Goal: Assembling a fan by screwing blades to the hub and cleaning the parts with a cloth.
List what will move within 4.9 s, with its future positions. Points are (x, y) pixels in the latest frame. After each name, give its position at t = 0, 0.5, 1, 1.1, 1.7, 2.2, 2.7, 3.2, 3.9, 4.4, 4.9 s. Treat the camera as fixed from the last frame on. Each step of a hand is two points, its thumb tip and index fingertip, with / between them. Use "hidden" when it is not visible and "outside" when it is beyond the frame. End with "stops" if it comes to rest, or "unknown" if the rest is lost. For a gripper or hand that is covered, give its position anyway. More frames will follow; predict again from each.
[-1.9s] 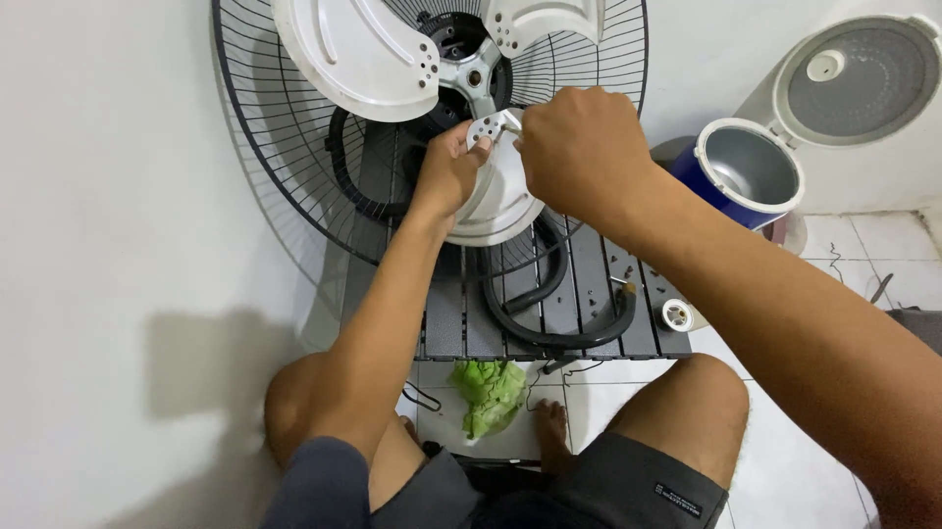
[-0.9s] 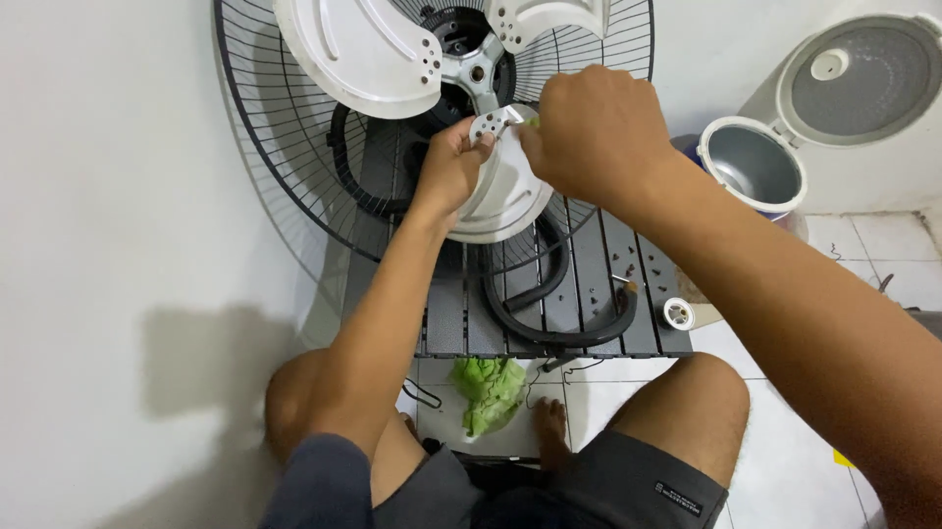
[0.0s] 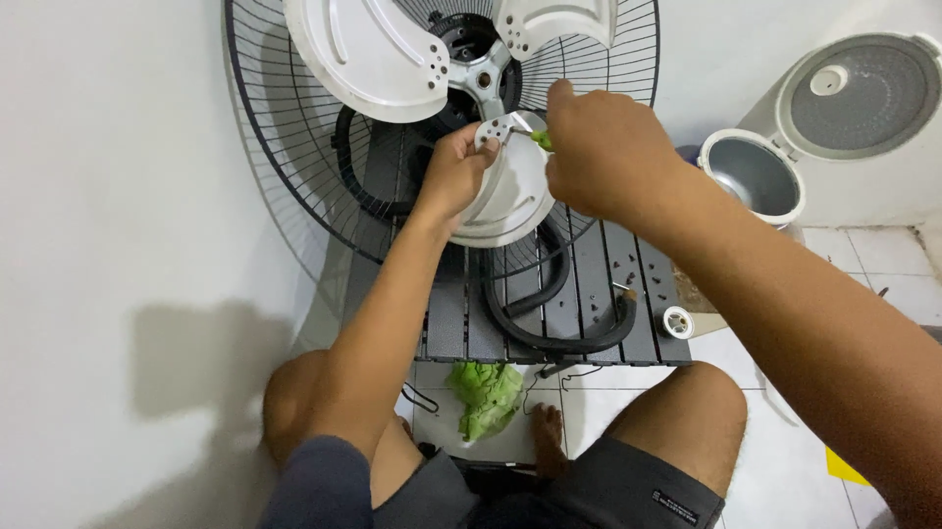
green-handled screwdriver: (542, 140) (532, 133) (525, 133) (527, 134) (520, 131) (536, 140) (541, 138) (528, 135) (535, 134) (527, 134) (533, 142)
right hand: (567, 158)/(569, 102) (534, 121)/(578, 138) (547, 141)/(564, 145) (528, 138)/(575, 152) (572, 139)/(566, 151) (573, 152)/(564, 139) (558, 154)/(572, 111) (543, 134)/(578, 156) (534, 140)/(573, 134) (529, 126)/(576, 138) (533, 148)/(573, 146)

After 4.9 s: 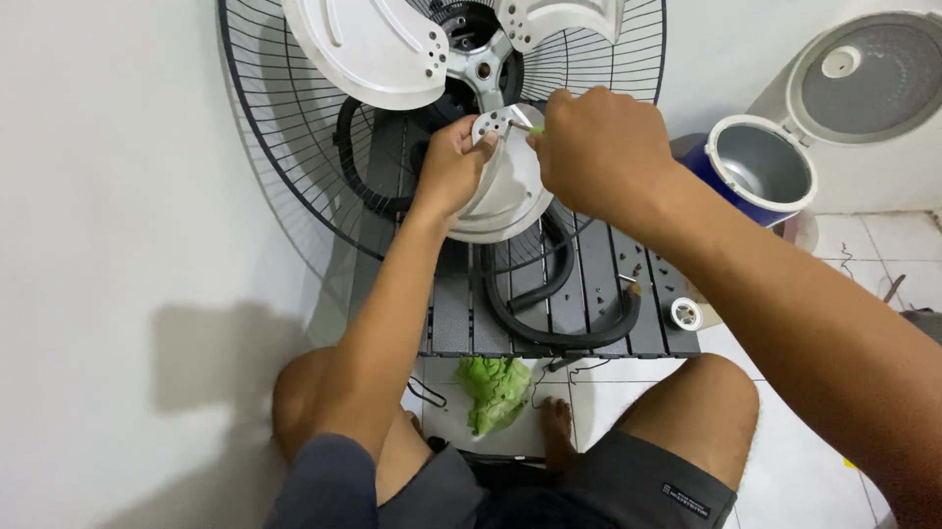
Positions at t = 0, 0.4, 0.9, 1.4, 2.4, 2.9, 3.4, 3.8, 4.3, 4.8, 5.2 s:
green-handled screwdriver: (534, 132) (582, 165) (628, 259) (613, 244) (598, 250) stops
light green cloth: (496, 392) (496, 392) (496, 392) (496, 392) (496, 392) (497, 399) (497, 406) (498, 412) (529, 426) (592, 378) (550, 271)
left hand: (494, 133)/(506, 126) (513, 131)/(506, 129) (526, 128)/(492, 105) (623, 237)/(619, 234) (526, 429)/(518, 431) (513, 381)/(504, 380) (517, 389)/(494, 387) (524, 376)/(488, 377) (520, 434)/(518, 426) (620, 383)/(600, 330) (528, 228)/(531, 227)
right hand: (533, 137)/(574, 135) (576, 172)/(604, 157) (632, 259)/(644, 265) (621, 249)/(636, 250) (544, 411)/(544, 424) (487, 349)/(490, 350) (487, 390)/(490, 386) (500, 390)/(503, 382) (557, 435)/(542, 416) (639, 350)/(622, 296) (630, 320)/(616, 265)

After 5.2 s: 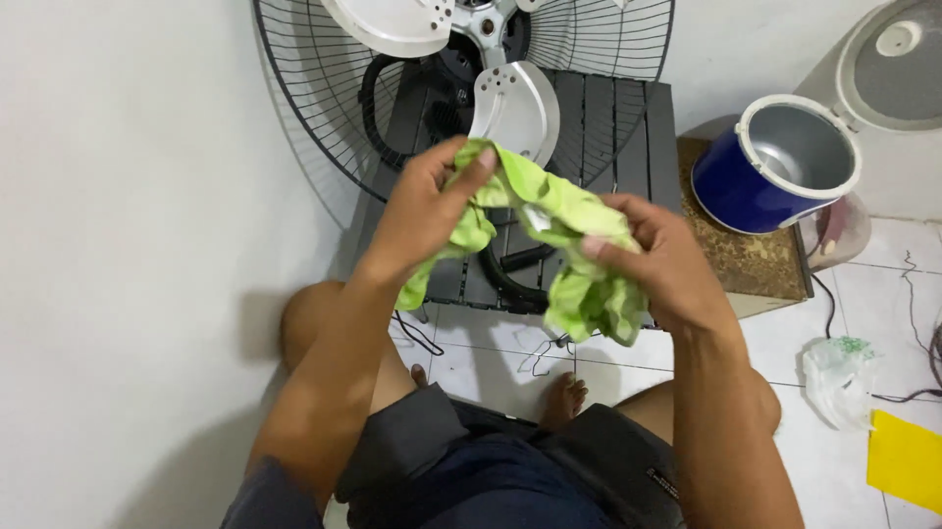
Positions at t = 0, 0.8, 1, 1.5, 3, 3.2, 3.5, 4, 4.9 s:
light green cloth: (537, 220) (505, 262) (517, 269) (518, 245) (499, 160) (496, 172) (500, 177) (493, 206) (492, 180)
three-blade metal fan rotor: (487, 25) (487, 25) (487, 25) (487, 25) (467, 10) (468, 19) (471, 22) stops
left hand: (491, 157)/(501, 162) (536, 129)/(519, 170) (541, 110)/(497, 151) (445, 115)/(446, 110) (430, 68)/(451, 141) (430, 69)/(455, 138) (431, 75)/(467, 120) (426, 63)/(474, 117) (435, 67)/(474, 119)
right hand: (584, 253)/(584, 208) (549, 259)/(548, 246) (552, 363)/(502, 291) (554, 183)/(545, 157) (471, 116)/(489, 136) (478, 129)/(483, 140) (505, 161)/(514, 173) (495, 192)/(507, 194) (476, 144)/(492, 107)

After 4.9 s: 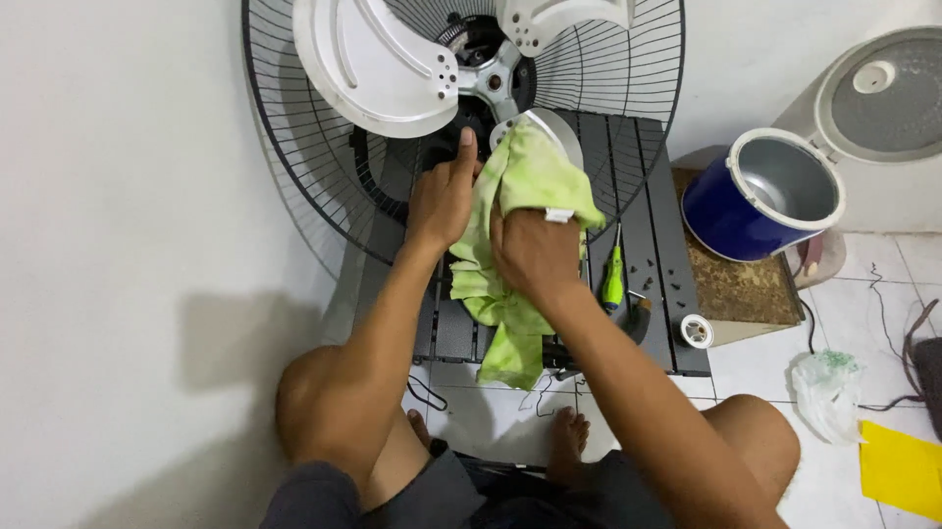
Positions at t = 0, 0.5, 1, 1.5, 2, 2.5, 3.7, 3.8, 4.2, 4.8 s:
light green cloth: (518, 242) (521, 245) (519, 267) (522, 266) (518, 271) (519, 259) (526, 274) (526, 270) (524, 276) (520, 268)
left hand: (460, 132)/(492, 176) (473, 136)/(498, 183) (474, 135)/(506, 187) (486, 142)/(507, 190) (484, 141)/(508, 191) (488, 142)/(507, 185) (508, 179)/(509, 187) stops
right hand: (497, 204)/(512, 164) (496, 202)/(515, 237) (482, 254)/(500, 294) (500, 244)/(521, 283) (487, 272)/(495, 309) (487, 254)/(499, 280) (515, 252)/(527, 280) (539, 233)/(549, 259) (494, 273)/(504, 291) (489, 275)/(500, 274)

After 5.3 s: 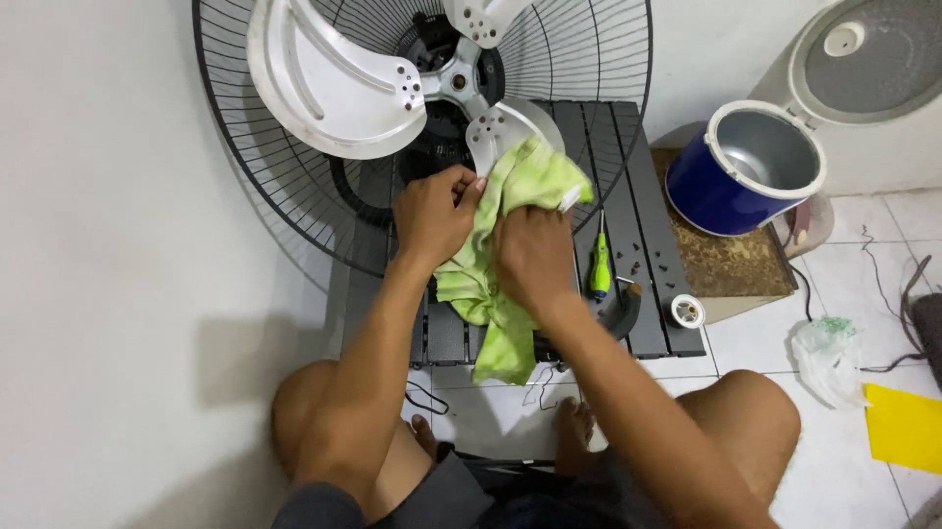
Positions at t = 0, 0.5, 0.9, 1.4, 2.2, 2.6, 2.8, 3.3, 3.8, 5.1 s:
light green cloth: (503, 242) (512, 237) (509, 260) (515, 247) (513, 259) (510, 252) (505, 260) (516, 253) (500, 263) (504, 261)
right hand: (500, 221)/(510, 237) (514, 178)/(532, 202) (526, 232)/(530, 256) (519, 196)/(546, 215) (517, 230)/(545, 252) (501, 260)/(514, 276) (458, 288)/(470, 299) (540, 215)/(545, 238) (451, 284)/(479, 301) (512, 225)/(520, 234)

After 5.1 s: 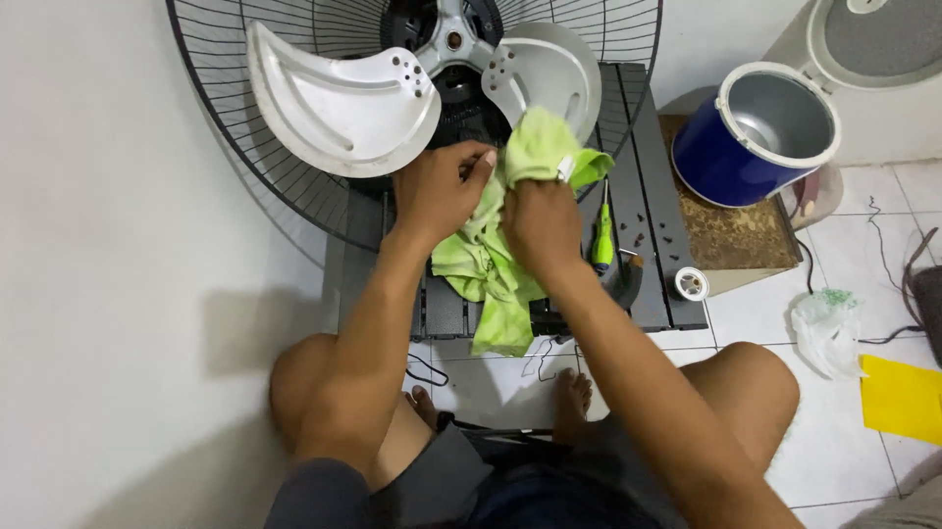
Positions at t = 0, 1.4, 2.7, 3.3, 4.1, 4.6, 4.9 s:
light green cloth: (503, 232) (520, 207) (504, 219) (492, 233) (486, 234) (487, 228) (493, 220)
three-blade metal fan rotor: (453, 40) (453, 33) (446, 33) (436, 29) stops
left hand: (489, 153)/(494, 150) (492, 177)/(496, 157) (437, 124)/(401, 111) (438, 130)/(406, 118) (439, 136)/(405, 122) (423, 126)/(427, 132) (414, 117)/(437, 138)
right hand: (512, 194)/(520, 205) (522, 109)/(540, 138) (524, 129)/(516, 135) (446, 82)/(449, 62) (479, 153)/(477, 138) (463, 205)/(477, 179) (444, 165)/(453, 138)

